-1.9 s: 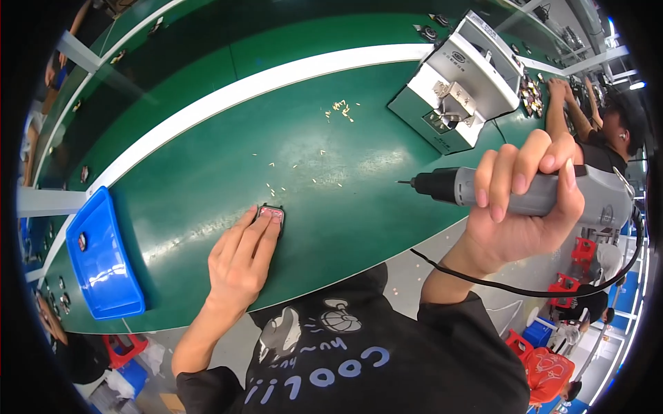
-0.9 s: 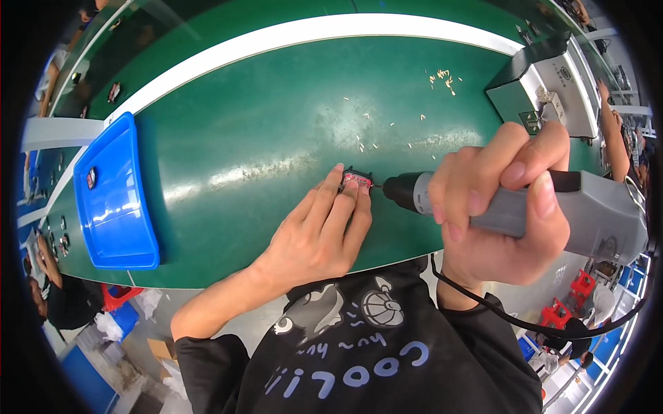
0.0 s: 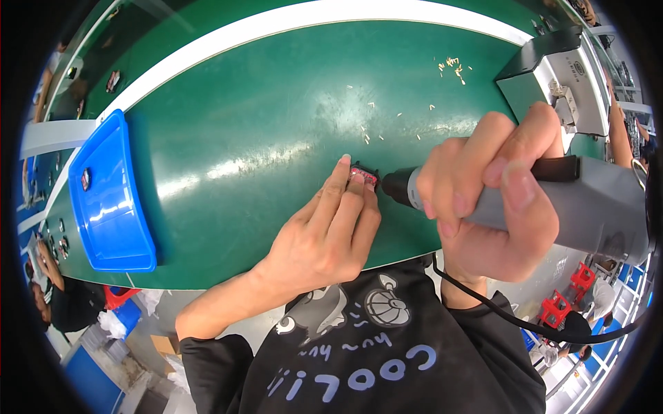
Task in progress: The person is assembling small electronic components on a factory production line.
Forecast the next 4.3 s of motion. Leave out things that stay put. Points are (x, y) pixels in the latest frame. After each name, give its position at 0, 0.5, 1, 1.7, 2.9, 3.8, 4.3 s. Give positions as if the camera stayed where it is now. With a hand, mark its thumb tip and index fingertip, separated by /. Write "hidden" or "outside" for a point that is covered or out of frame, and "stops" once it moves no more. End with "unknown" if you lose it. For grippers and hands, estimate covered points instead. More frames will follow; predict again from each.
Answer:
gray electric screwdriver: (523, 197) (516, 224) (494, 215) (470, 218) (634, 129) stops
black casing with pink circuit board: (360, 180) (356, 185) (351, 190) (338, 193) outside stops
black casing with pink circuit board: (113, 81) (113, 81) (113, 81) (113, 81) hidden (269, 66) (416, 216)
left hand: (345, 203)/(362, 189) (343, 214)/(355, 194) (338, 210)/(351, 190) (339, 211)/(355, 190) (177, 25)/(167, 10) (231, 96)/(228, 63) (305, 198)/(327, 169)
right hand: (521, 165)/(502, 166) (509, 199)/(490, 187) (548, 191)/(512, 179) (524, 205)/(478, 184) unknown

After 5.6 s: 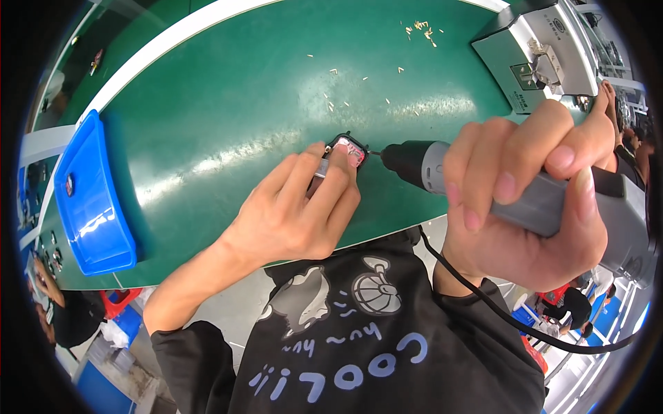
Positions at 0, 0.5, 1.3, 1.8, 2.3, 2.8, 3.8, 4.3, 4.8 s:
gray electric screwdriver: (523, 195) (517, 190) (517, 186) (505, 169) (504, 158) (521, 147) (520, 146) (522, 157) (524, 163)
black casing with pink circuit board: (345, 153) (348, 152) (353, 150) (347, 148) (344, 144) (365, 139) (350, 148) (347, 152) (359, 150)
left hand: (325, 172)/(335, 165) (320, 171)/(337, 160) (331, 169)/(337, 155) (334, 169)/(340, 155) (329, 179)/(336, 164) (329, 166)/(341, 147) (335, 167)/(339, 157) (330, 168)/(340, 155) (334, 166)/(350, 152)
right hand: (591, 194)/(574, 161) (579, 175)/(554, 159) (582, 175)/(552, 156) (561, 143)/(525, 137) (527, 114)/(510, 125) (541, 98)/(511, 87) (565, 102)/(524, 86) (576, 112)/(531, 88) (551, 128)/(524, 117)

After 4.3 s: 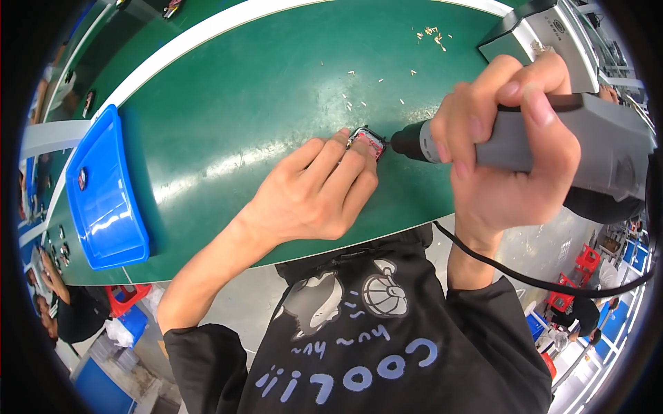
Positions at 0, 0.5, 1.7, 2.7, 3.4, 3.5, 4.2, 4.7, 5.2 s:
gray electric screwdriver: (523, 140) (527, 151) (524, 156) (569, 198) (611, 181) (633, 158) (623, 74) (564, 136) (523, 113)
black casing with pink circuit board: (366, 144) (375, 142) (370, 140) (385, 132) outside stops
black casing with pink circuit board: (172, 6) (172, 6) (172, 6) (172, 6) outside outside (294, 119) (362, 114) (344, 110)
left hand: (345, 167)/(356, 153) (349, 165)/(365, 150) (356, 160)/(367, 152) (351, 158)/(366, 142) outside outside (268, 160)/(287, 120) (340, 151)/(341, 150) (338, 162)/(350, 147)
right hand: (567, 97)/(526, 79) (550, 118)/(525, 109) (553, 124)/(526, 119) (589, 187)/(582, 174) (616, 170)/(600, 156) unknown

